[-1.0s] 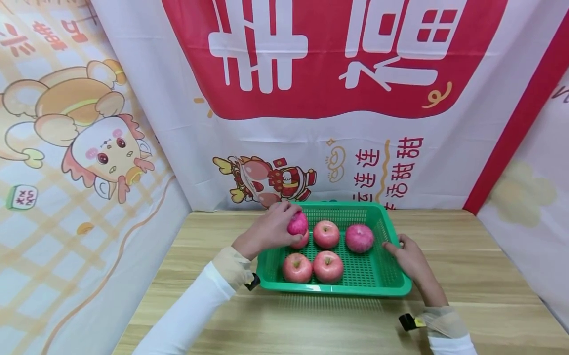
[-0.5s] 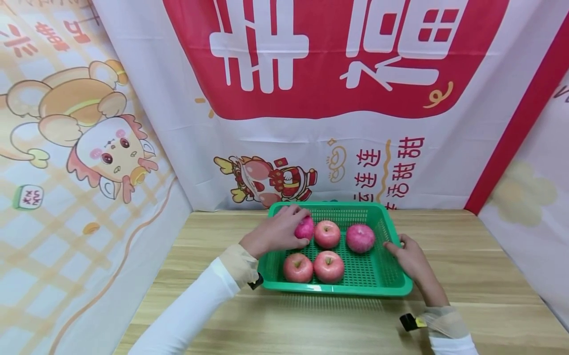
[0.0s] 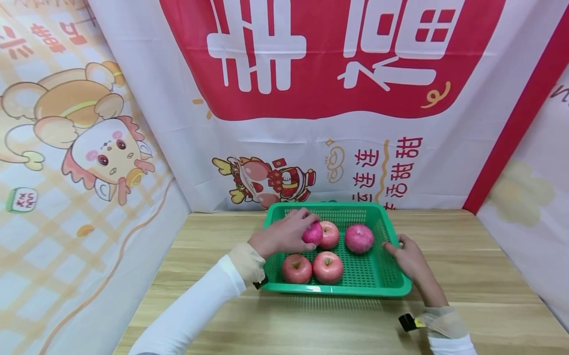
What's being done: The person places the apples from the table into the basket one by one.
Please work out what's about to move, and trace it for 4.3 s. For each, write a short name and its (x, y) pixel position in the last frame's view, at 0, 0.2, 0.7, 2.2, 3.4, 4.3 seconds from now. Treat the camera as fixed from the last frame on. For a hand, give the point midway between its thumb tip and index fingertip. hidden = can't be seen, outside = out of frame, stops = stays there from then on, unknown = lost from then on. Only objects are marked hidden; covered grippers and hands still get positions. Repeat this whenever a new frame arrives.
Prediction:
magenta apple: (312, 234) (315, 235) (321, 238) (339, 242) (359, 251) (366, 257)
left hand: (314, 233) (317, 234) (323, 238) (341, 242) (360, 252) (366, 257)

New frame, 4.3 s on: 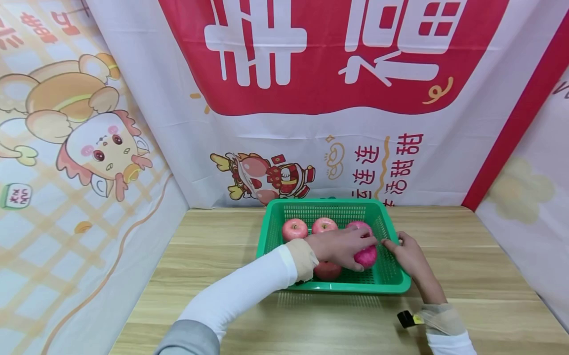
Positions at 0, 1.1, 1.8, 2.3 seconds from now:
left hand: (366, 255) (367, 263) (366, 268) unknown

